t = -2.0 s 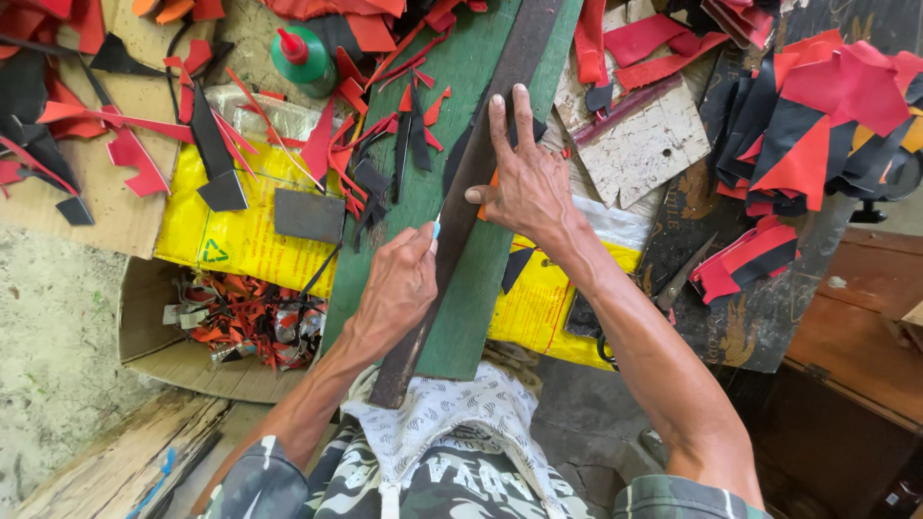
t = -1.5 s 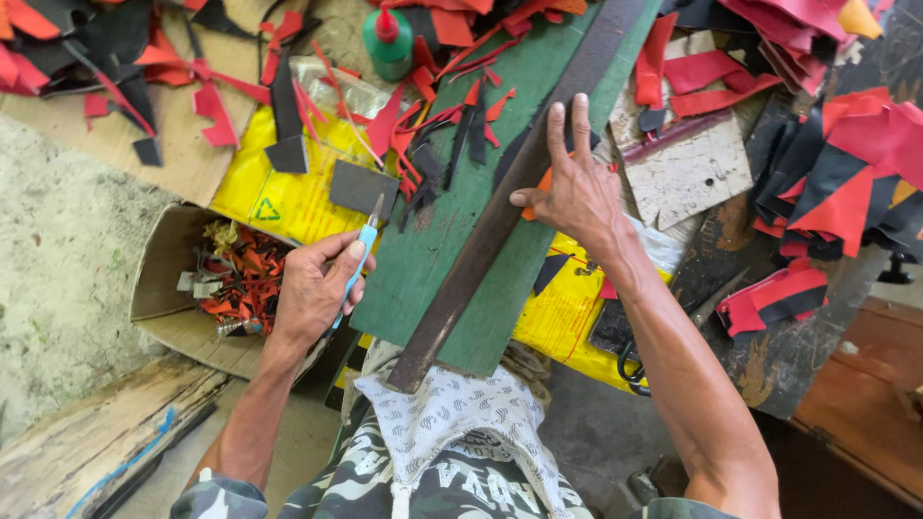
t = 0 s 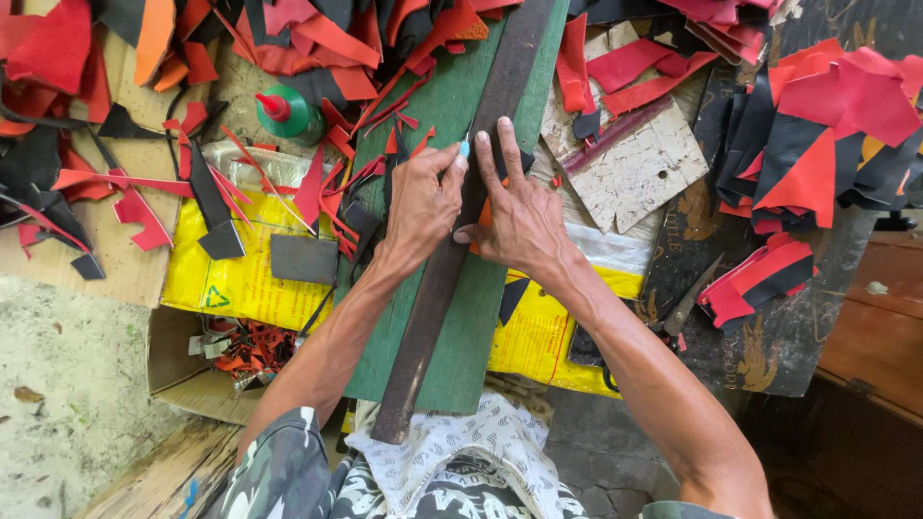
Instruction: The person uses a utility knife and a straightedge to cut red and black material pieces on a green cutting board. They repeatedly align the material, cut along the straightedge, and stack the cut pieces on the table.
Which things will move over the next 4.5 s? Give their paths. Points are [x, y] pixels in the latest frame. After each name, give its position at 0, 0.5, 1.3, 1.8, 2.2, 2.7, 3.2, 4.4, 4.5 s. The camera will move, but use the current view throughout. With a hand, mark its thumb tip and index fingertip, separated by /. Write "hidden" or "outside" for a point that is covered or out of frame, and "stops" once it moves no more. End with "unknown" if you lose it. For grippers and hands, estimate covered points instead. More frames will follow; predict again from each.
light blue utility knife: [463, 150] [463, 147] [452, 187] [443, 223] [428, 266] [446, 168] [450, 166] [357, 369] [368, 371]
long dark metal straightedge: [467, 205] [461, 210] [462, 213] [462, 213] [462, 215] [468, 201] [466, 200] [486, 196] [486, 196]
black and orange patchwork piece: [499, 190] [497, 190] [510, 174] [511, 176] [511, 178] [502, 184] [503, 179] [766, 151] [846, 136]
left hand: [462, 156]/[461, 144] [462, 149]/[460, 156] [449, 195]/[448, 199] [440, 233]/[437, 236] [427, 274]/[429, 266] [453, 190]/[432, 186] [459, 186]/[438, 185] [379, 373]/[367, 379] [393, 381]/[377, 385]
right hand: [465, 243]/[485, 134] [466, 241]/[481, 131] [470, 234]/[490, 127] [472, 236]/[490, 132] [470, 232]/[492, 127] [467, 221]/[525, 126] [467, 217]/[540, 128] [820, 126]/[886, 89] [895, 111]/outside

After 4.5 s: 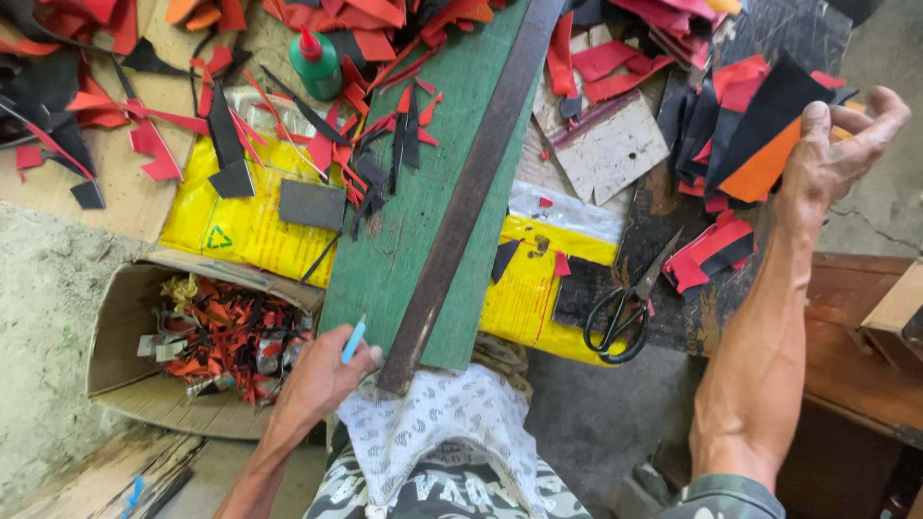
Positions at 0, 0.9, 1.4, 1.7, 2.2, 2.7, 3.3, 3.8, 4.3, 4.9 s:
light blue utility knife: [353, 342] [336, 316] [337, 316] [330, 320] [312, 330] [305, 327] [304, 328] [301, 327] [318, 320] [330, 320]
long dark metal straightedge: [476, 176] [466, 177] [467, 173] [463, 179] [457, 179] [447, 178] [443, 184] [453, 166] [463, 165] [459, 183]
black piece with red and yellow stripes: hidden outside outside outside [496, 142] [488, 146] [503, 174] [641, 56] outside outside
left hand: [379, 351]/[361, 357] [367, 331]/[346, 332] [368, 332]/[348, 330] [365, 331]/[342, 334] [347, 341]/[326, 346] [341, 340]/[317, 343] [341, 339]/[318, 344] [336, 340]/[315, 342] [352, 337]/[330, 339] [363, 334]/[342, 334]
right hand: [803, 118]/[859, 87] outside outside outside [567, 63]/[560, 37] [505, 135]/[522, 101] [526, 208]/[527, 195] [653, 114]/[665, 100] [513, 20]/[515, 4] outside

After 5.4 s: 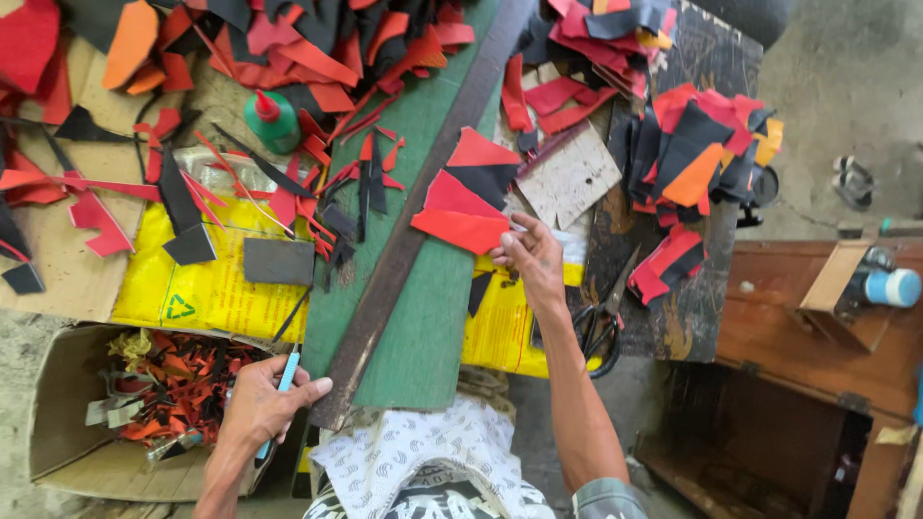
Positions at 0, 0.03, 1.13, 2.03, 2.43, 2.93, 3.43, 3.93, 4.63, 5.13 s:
light blue utility knife: [287, 375] [286, 374] [260, 374] stops
long dark metal straightedge: [414, 219] [414, 220] [401, 194] stops
red piece with black triangle: [469, 192] [468, 192] [566, 188] [560, 187] [558, 189] [554, 187] stops
left hand: [325, 384]/[303, 391] [324, 383]/[302, 390] [301, 381]/[279, 387] stops
right hand: [503, 237]/[512, 216] [504, 237]/[511, 216] [581, 228]/[587, 214] [575, 228]/[581, 215] [576, 230]/[581, 217] [578, 228]/[581, 215] [566, 225]/[571, 213] stops

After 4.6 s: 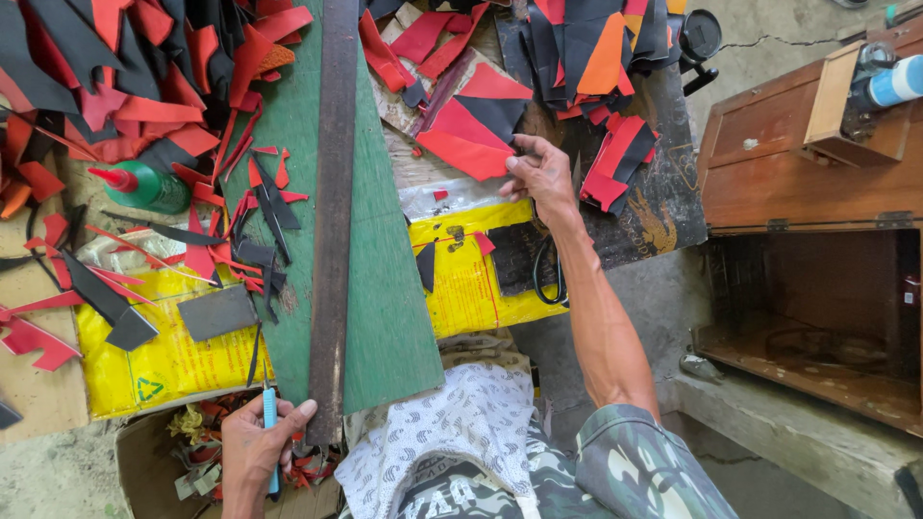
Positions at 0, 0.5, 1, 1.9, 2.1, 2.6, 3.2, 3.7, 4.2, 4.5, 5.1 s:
light blue utility knife: [270, 409] [269, 410] [271, 409] [239, 415] [228, 412] [225, 409] [223, 406] [218, 407] [213, 404] stops
long dark metal straightedge: [335, 199] [334, 200] [334, 197] [292, 187] stops
red piece with black triangle: [476, 123] [475, 124] [477, 121] [473, 121] [471, 121] [494, 122] [481, 140] [476, 142] [476, 144] [475, 144] [499, 112]
left hand: [309, 405]/[294, 415] [309, 405]/[294, 416] [311, 404]/[295, 414] [266, 399]/[255, 402] [259, 398]/[242, 407] [261, 395]/[246, 402] [258, 394]/[242, 403] [256, 394]/[238, 399] [244, 390]/[228, 399] stops
right hand: [507, 156]/[512, 137] [503, 158]/[511, 138] [496, 161]/[516, 137] [493, 161]/[512, 136] [492, 161]/[511, 135] [534, 127]/[529, 114] [516, 133]/[518, 105] [512, 130]/[514, 102] [517, 129]/[521, 110] [515, 130]/[521, 112] [530, 146]/[531, 128]

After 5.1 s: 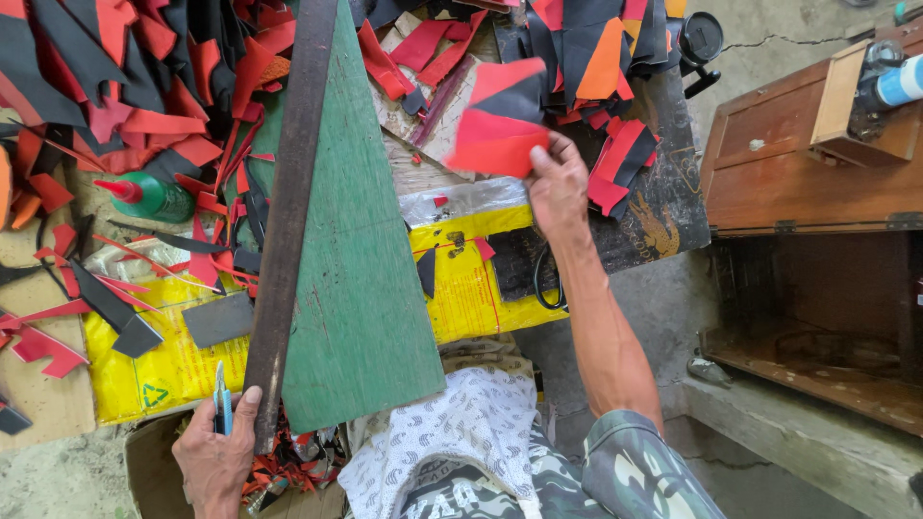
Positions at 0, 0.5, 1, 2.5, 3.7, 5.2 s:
red piece with black triangle: [500, 120] [456, 135] [457, 134] [470, 119] [491, 138] [481, 152]
right hand: [531, 153]/[532, 135] [509, 147]/[520, 128] [502, 134]/[504, 128] [503, 139]/[532, 105] [512, 101]/[524, 59] [532, 132]/[539, 111]

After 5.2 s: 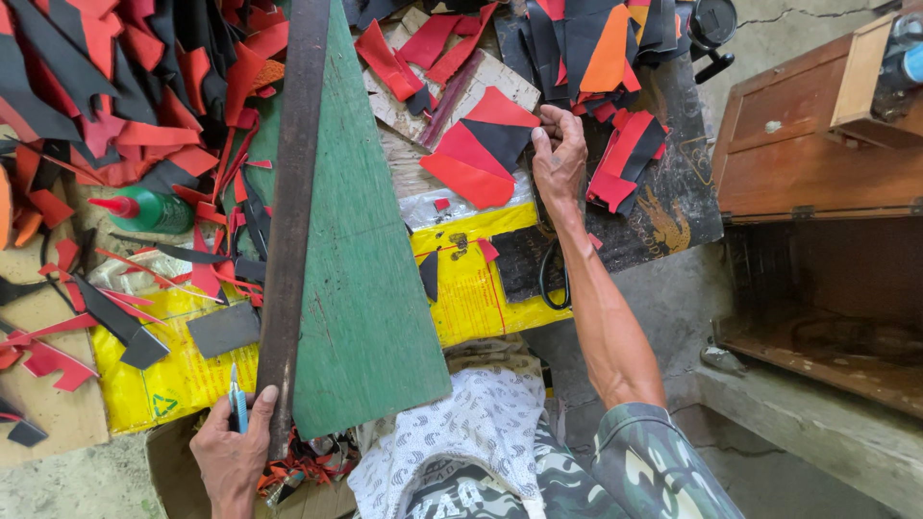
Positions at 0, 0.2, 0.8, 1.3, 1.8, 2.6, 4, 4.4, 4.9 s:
red piece with black triangle: [483, 147] [482, 148] [489, 134] [493, 129] [489, 132] [489, 129] [489, 125] [485, 127] [476, 143]
right hand: [536, 126]/[542, 103] [518, 141]/[538, 110] [530, 110]/[536, 99] [538, 103]/[548, 89] [532, 110]/[543, 89] [542, 111]/[549, 94] [535, 104]/[541, 102] [538, 115]/[548, 102] [519, 123]/[536, 104]

